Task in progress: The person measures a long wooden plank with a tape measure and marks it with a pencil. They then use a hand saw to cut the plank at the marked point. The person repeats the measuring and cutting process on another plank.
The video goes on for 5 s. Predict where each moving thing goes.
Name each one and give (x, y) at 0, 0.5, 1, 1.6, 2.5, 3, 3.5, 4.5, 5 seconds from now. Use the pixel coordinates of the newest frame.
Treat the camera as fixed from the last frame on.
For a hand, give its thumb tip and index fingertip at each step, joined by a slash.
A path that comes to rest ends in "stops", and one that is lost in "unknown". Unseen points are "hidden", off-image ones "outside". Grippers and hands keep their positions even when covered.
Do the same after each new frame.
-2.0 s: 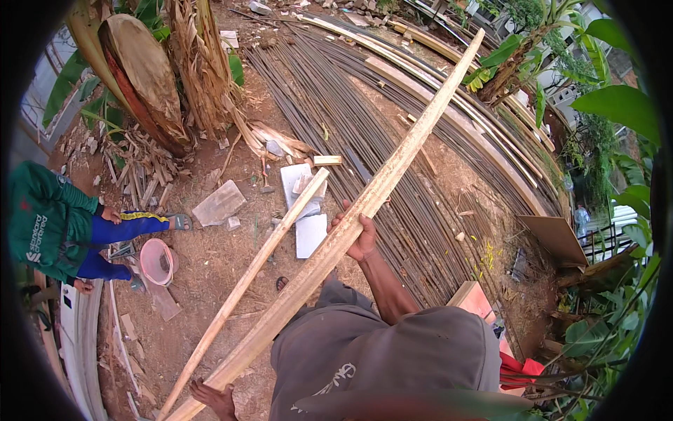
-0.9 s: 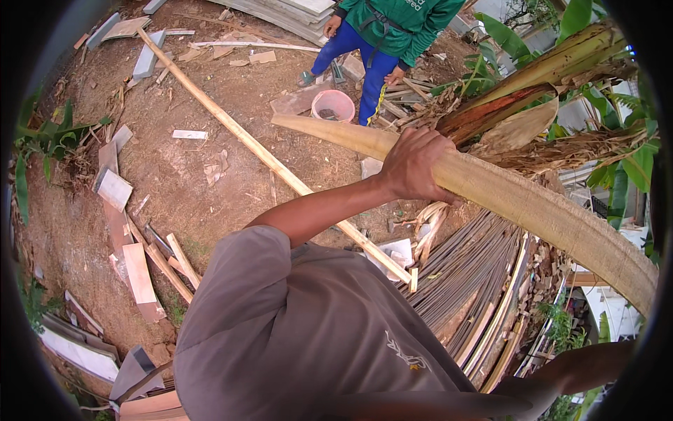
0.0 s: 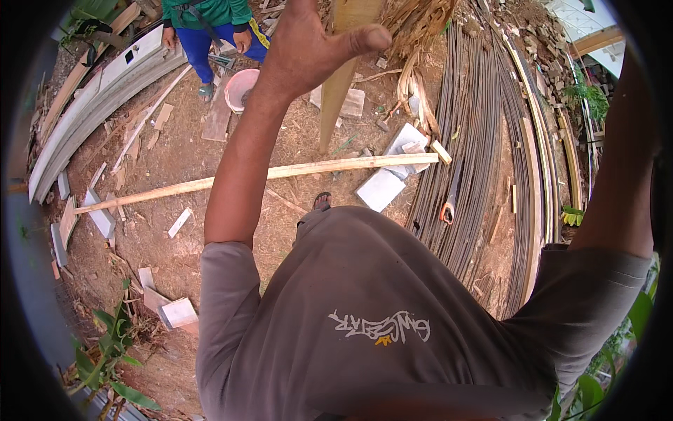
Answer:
long thick wooden plank: (355, 21) (150, 57) (91, 212) (97, 260) (180, 192) (217, 215) (267, 219) (303, 184) (316, 166)
left hand: (387, 39)/outside outside unknown

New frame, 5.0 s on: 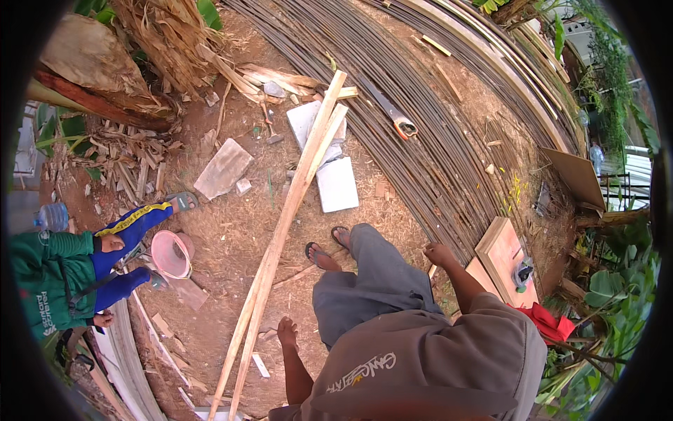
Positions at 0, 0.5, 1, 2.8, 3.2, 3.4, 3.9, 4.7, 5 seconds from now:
long thick wooden plank: (281, 234) (281, 234) (281, 234) (277, 211) (284, 207) (287, 207) (284, 213) (286, 210) (286, 207)
hand saw with orange handle: (391, 112) (391, 112) (391, 112) (393, 77) (378, 91) (376, 95) (365, 99) (380, 104) (380, 102)
left hand: (289, 320)/(286, 316) (349, 281)/(347, 288) (423, 185)/(421, 188) (333, 127)/(317, 125) (339, 118)/(323, 114) (339, 115)/(323, 109) (339, 117)/(323, 115) stops
right hand: (422, 254)/(425, 249) (449, 211)/(449, 206) (466, 156)/(460, 160) (418, 96)/(416, 90) (403, 104)/(399, 97) (398, 106)/(395, 100) (386, 109)/(382, 102) (406, 115)/(407, 112) (407, 113)/(408, 110)

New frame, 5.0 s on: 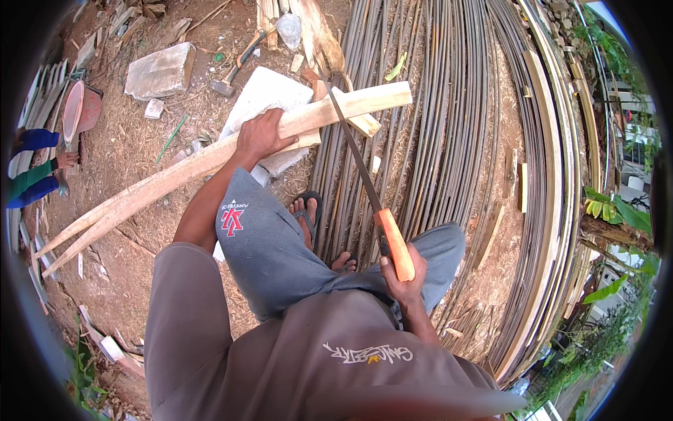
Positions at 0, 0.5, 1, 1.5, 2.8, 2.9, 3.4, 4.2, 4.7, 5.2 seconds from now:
long thick wooden plank: (191, 168) (195, 179) (218, 173) (224, 168) (239, 159) (236, 159) (240, 158) (233, 161) stops
hand saw with orange handle: (370, 189) (439, 180) (409, 191) (411, 198) (421, 215) (428, 231) (429, 243) (402, 112) (404, 109) (408, 110)
left hand: (296, 138)/(278, 115) (256, 171)/(248, 136) (274, 166)/(277, 108) (321, 142)/(320, 110) (324, 147)/(316, 120) stops
right hand: (385, 260)/(394, 256) (428, 249)/(436, 246) (400, 247)/(409, 245) (398, 251)/(407, 250) (409, 277)/(415, 273) (416, 297)/(422, 290) (411, 300)/(418, 289) (382, 182)/(391, 180) (378, 173)/(387, 170) (386, 173)/(393, 172)

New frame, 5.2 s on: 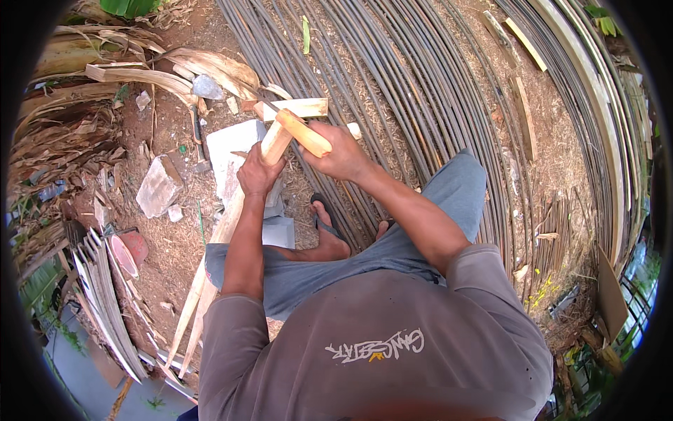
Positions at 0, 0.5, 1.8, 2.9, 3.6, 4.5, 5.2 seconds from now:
long thick wooden plank: (224, 226) (226, 227) (225, 225) (224, 236) (216, 254) (202, 308) (209, 274)
hand saw with orange handle: (273, 107) (288, 119) (347, 174) (336, 159) (382, 191) (300, 99) (291, 117)
left hand: (283, 160)/(261, 145) (284, 160)/(261, 146) (285, 160)/(264, 146) (288, 159)/(265, 144) (291, 155)/(269, 138) (295, 149)/(274, 137) (188, 188)/(197, 176)
right hand: (318, 161)/(328, 153) (331, 170)/(340, 162) (380, 228)/(385, 218) (374, 210)/(379, 201) (428, 250)/(426, 230) (349, 122)/(347, 105) (337, 145)/(333, 135)

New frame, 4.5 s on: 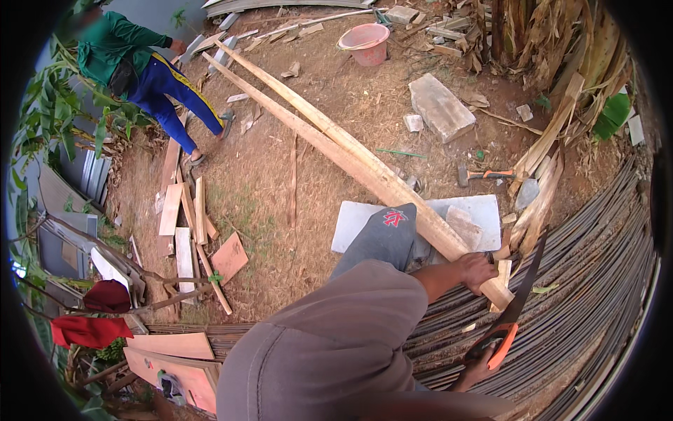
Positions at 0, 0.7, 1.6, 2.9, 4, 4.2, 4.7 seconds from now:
long thick wooden plank: (331, 151) (383, 185) (410, 210) (429, 226) (439, 227) (439, 229) (420, 223)
hand saw with orange handle: (514, 307) (513, 314) (515, 315) (529, 306) (514, 327) (450, 377) (518, 317)
left hand: (477, 294)/(489, 276) (479, 195)/(479, 197) (484, 262)/(487, 239) (481, 298)/(491, 274) (484, 291)/(495, 266) (482, 293)/(493, 268) (473, 293)/(500, 266)
right hand: (490, 346)/(500, 341) (486, 348)/(491, 342) (488, 341)/(493, 339) (496, 333)/(498, 332) (473, 353)/(474, 354) (407, 402)/(411, 405) (488, 338)/(493, 335)

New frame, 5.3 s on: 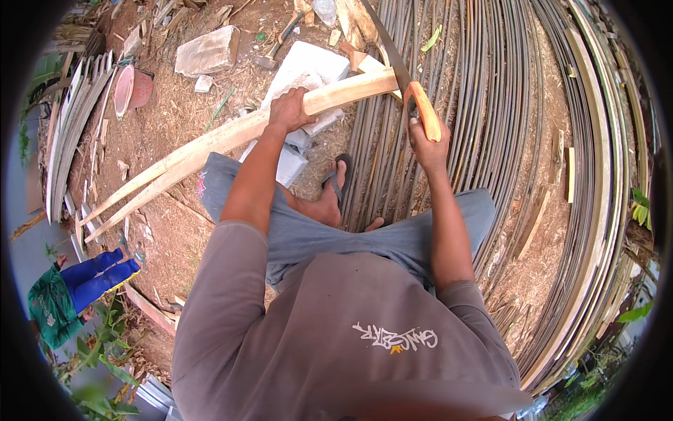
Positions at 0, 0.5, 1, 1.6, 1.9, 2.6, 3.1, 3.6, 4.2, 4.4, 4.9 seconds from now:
long thick wooden plank: (213, 146) (211, 147) (217, 144) (242, 129) (244, 127) (263, 120) (271, 111) (269, 114) (270, 115) (273, 112) (266, 115)
hand saw with orange handle: (404, 79) (403, 77) (404, 79) (411, 102) (434, 186) (409, 79) (407, 76) (422, 153) (414, 114) (410, 97) (402, 57)
left hand: (314, 121)/(304, 94) (316, 118)/(305, 93) (315, 118)/(306, 92) (311, 120)/(304, 93) (311, 120)/(303, 95) (366, 74)/(355, 68) (362, 70)/(351, 77) (362, 72)/(349, 80) (360, 72)/(346, 79) stops
right hand: (412, 121)/(414, 114) (416, 120)/(418, 125) (413, 121)/(415, 113) (412, 161)/(416, 156) (435, 242)/(439, 235) (405, 126)/(410, 124) (404, 124)/(410, 123) (418, 221)/(424, 216) (408, 171)/(414, 166) (403, 163)/(409, 158) (398, 116)/(405, 116)

